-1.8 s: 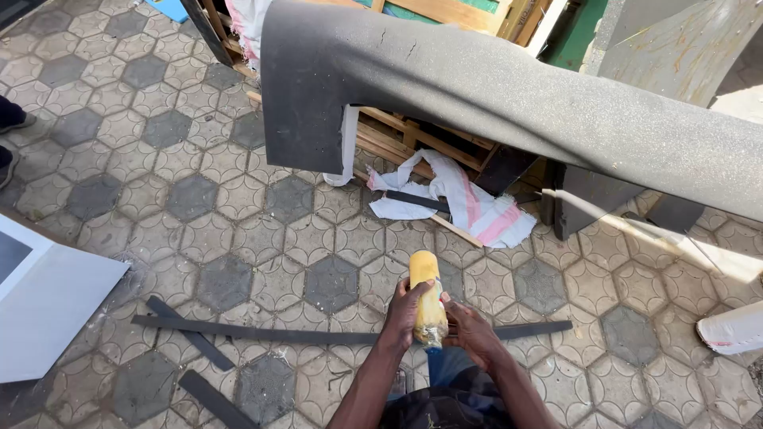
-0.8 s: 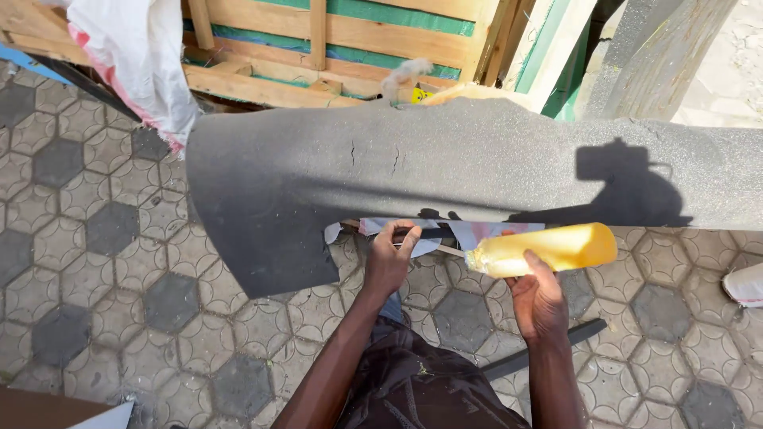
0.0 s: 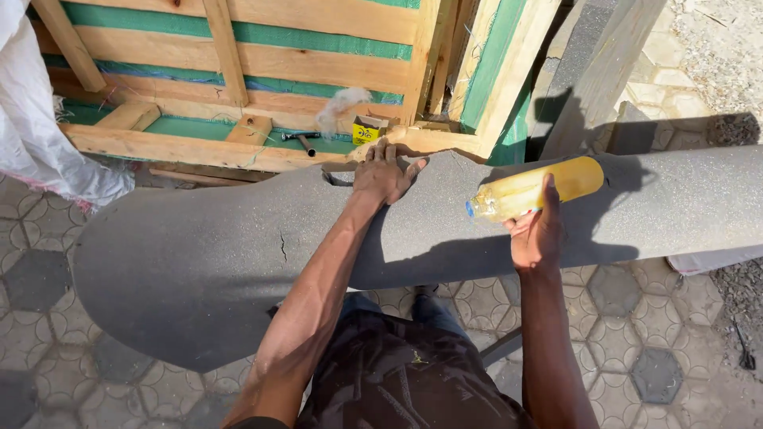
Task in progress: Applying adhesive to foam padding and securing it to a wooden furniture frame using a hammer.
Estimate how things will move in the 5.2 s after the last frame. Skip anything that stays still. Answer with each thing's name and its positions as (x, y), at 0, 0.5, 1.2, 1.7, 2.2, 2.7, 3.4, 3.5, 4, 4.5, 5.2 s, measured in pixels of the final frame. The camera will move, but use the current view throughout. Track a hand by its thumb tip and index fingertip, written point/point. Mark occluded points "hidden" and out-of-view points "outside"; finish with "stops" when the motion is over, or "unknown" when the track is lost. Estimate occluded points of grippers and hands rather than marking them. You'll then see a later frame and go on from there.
yellow glue bottle: (538, 189) (528, 199) (544, 275) (517, 227) (492, 240) (475, 245) (500, 246) (493, 247) (523, 232) (579, 186) (487, 208)
long grey foam-padded furniture panel: (447, 220) (461, 240) (454, 302) (452, 304) (452, 313) (445, 323) (452, 328) (453, 327) (456, 324) (467, 313) (467, 321)
left hand: (422, 160)/(394, 148) (429, 182)/(395, 190) (427, 261)/(400, 255) (431, 264)/(429, 252) (440, 272)/(436, 250) (437, 275)/(431, 255) (450, 263)/(438, 258) (444, 261)/(442, 258) (453, 251)/(439, 246) (488, 279)/(473, 248) (485, 284)/(465, 282)
right hand: (555, 174)/(535, 170) (544, 189)/(539, 183) (561, 262)/(527, 263) (532, 208)/(493, 226) (506, 232)/(470, 239) (488, 234)/(450, 247) (519, 231)/(478, 240) (510, 235)/(472, 241) (541, 215)/(502, 227) (551, 207)/(572, 170) (472, 215)/(480, 201)

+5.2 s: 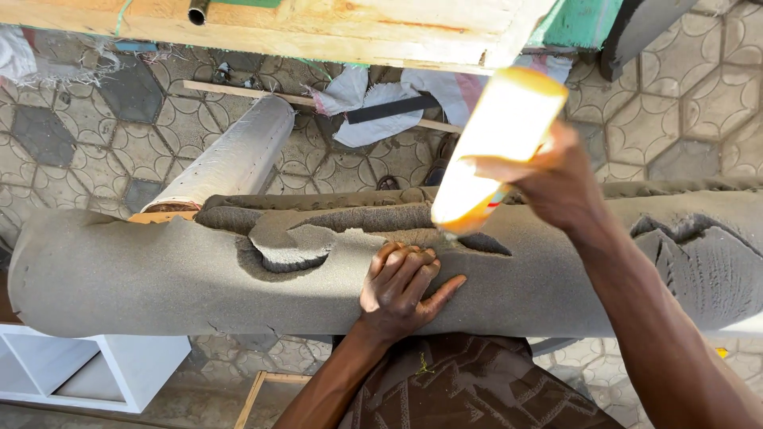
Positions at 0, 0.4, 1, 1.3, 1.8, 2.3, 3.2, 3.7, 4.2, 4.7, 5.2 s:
yellow glue bottle: (497, 151) (451, 155) (429, 137) (383, 152) (369, 152) (411, 151) (423, 145) (482, 128) (479, 148) (516, 164) (495, 192)
long grey foam-padded furniture panel: (451, 272) (445, 277) (437, 280) (435, 279) (435, 279) (434, 281) (431, 292) (441, 279) (448, 280) (443, 283) (445, 288)
left hand: (464, 276)/(437, 268) (460, 277)/(436, 270) (423, 285)/(405, 264) (423, 282)/(406, 270) (421, 280)/(404, 270) (419, 281)/(401, 279) (418, 286)/(401, 278) (456, 288)/(445, 262) (456, 290)/(441, 275) (491, 316)/(484, 282) (492, 309)/(477, 280)
right hand: (466, 168)/(493, 131) (437, 174)/(441, 142) (412, 138)/(418, 110) (354, 158)/(372, 130) (346, 161)/(361, 135) (396, 166)/(405, 132) (405, 170)/(420, 123) (457, 131)/(489, 119) (468, 167)/(472, 134) (489, 194)/(510, 131) (477, 221)/(516, 179)

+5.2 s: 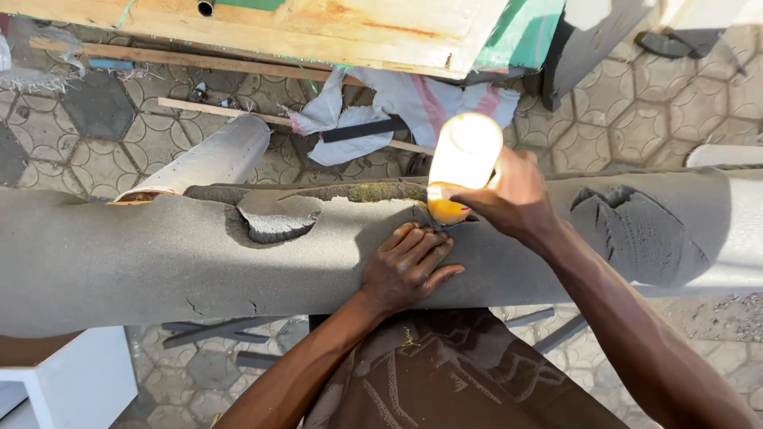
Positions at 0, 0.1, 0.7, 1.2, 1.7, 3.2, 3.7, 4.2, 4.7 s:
yellow glue bottle: (463, 167) (481, 151) (502, 150) (484, 137) (485, 149) (326, 138) (344, 115) (353, 130) (340, 116)
long grey foam-padded furniture panel: (423, 250) (422, 251) (417, 257) (414, 260) (415, 263) (411, 252) (405, 256) (412, 257) (411, 252)
left hand: (465, 265)/(452, 241) (461, 265)/(448, 243) (463, 263)/(447, 240) (464, 269)/(448, 246) (446, 260)/(427, 238) (360, 229)/(352, 248) (352, 232)/(348, 253) (360, 236)/(355, 241) (329, 230)/(314, 232)
right hand: (449, 192)/(479, 156) (467, 186)/(498, 131) (482, 176)/(517, 125) (461, 149)/(498, 108) (466, 140)/(483, 126) (329, 164)/(337, 132) (329, 136)/(340, 109) (334, 143)/(352, 115) (320, 122)/(342, 102)

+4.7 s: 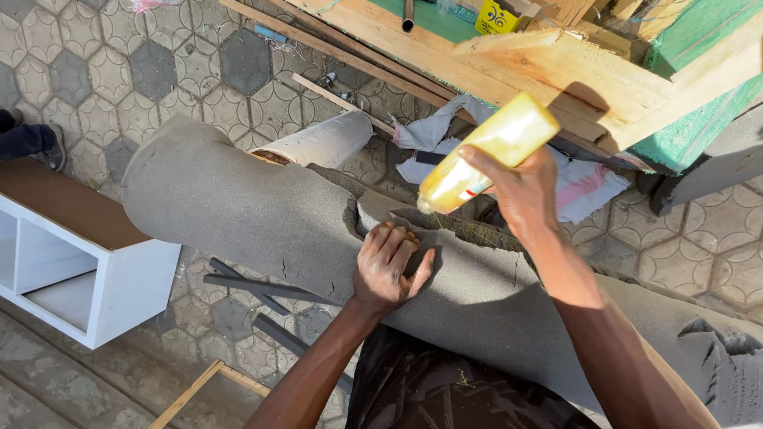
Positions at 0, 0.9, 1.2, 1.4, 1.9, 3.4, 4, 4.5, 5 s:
yellow glue bottle: (488, 154) (444, 145) (447, 153) (477, 136) (493, 144) (559, 182) (615, 233) (593, 227) (418, 187)
long grey foam-padded furniture panel: (507, 304) (506, 304) (509, 303) (509, 310) (512, 294) (502, 309) (512, 319) (487, 327) (478, 325)
left hand: (434, 250)/(419, 246) (421, 239)/(412, 249) (422, 238)/(415, 248) (426, 250)/(426, 244) (454, 270)/(452, 259) (450, 275)/(452, 261) (449, 279)/(452, 264) (379, 274)/(372, 256) (384, 265)/(380, 256)
right hand: (470, 153)/(492, 141) (430, 138)/(448, 134) (420, 148)/(440, 144) (456, 124)/(472, 124) (475, 132)/(485, 130) (539, 195)/(562, 167) (599, 222)/(604, 201) (609, 214)/(613, 203) (392, 220)/(422, 188)

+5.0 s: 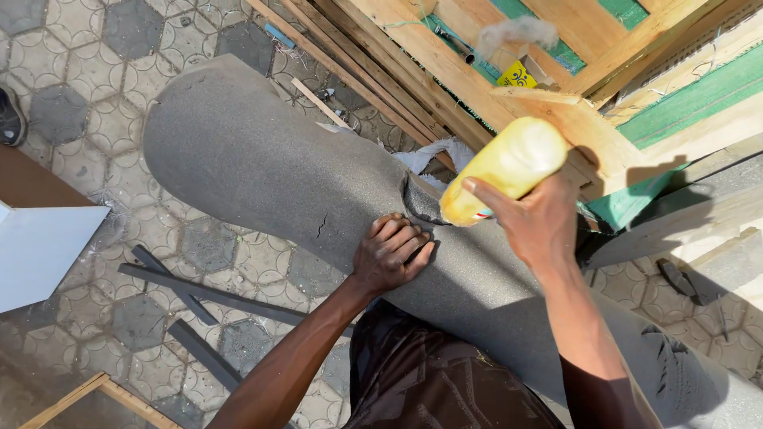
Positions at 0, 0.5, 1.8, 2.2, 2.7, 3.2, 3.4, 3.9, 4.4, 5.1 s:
yellow glue bottle: (503, 172) (504, 170) (523, 153) (466, 149) (460, 158) (461, 160) (459, 154) (481, 157) (530, 150) (427, 158)
long grey foam-padded furniture panel: (519, 304) (509, 299) (509, 315) (493, 309) (493, 311) (488, 306) (490, 306) (496, 307) (493, 301) (496, 307)
left hand: (434, 244)/(429, 236) (437, 234)/(431, 232) (425, 242)/(422, 232) (416, 246)/(409, 246) stops
right hand: (473, 196)/(502, 175) (476, 183)/(509, 163) (502, 150)/(527, 148) (471, 151)/(490, 153) (446, 144)/(470, 149) (441, 154)/(466, 147) (442, 142)/(468, 139) (461, 145)/(485, 146) (504, 141)/(545, 148) (405, 165)/(450, 143)

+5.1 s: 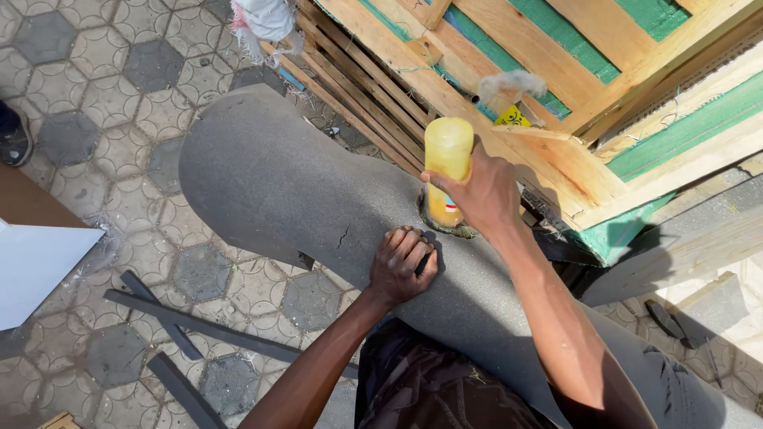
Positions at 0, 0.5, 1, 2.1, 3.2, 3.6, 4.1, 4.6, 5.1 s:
yellow glue bottle: (447, 170) (476, 177) (509, 176) (562, 168) (501, 167) (509, 164) (489, 145) (515, 121) (526, 111)
long grey foam-padded furniture panel: (510, 312) (512, 316) (513, 311) (546, 284) (492, 281) (505, 282) (504, 267) (517, 244) (529, 226)
left hand: (435, 249)/(429, 251) (434, 250)/(426, 252) (433, 249)/(428, 252) (455, 224)/(449, 225) (409, 195)/(410, 173) (414, 191)/(406, 178) (416, 188)/(410, 175) (423, 173)/(415, 165) (423, 175)/(410, 172)
right hand: (428, 176)/(467, 158) (458, 186)/(489, 172) (499, 159)/(515, 165) (578, 147)/(573, 160) (486, 144)/(513, 156) (509, 142)/(521, 155) (482, 125)/(507, 139) (506, 107)/(527, 115) (512, 106)/(518, 111)

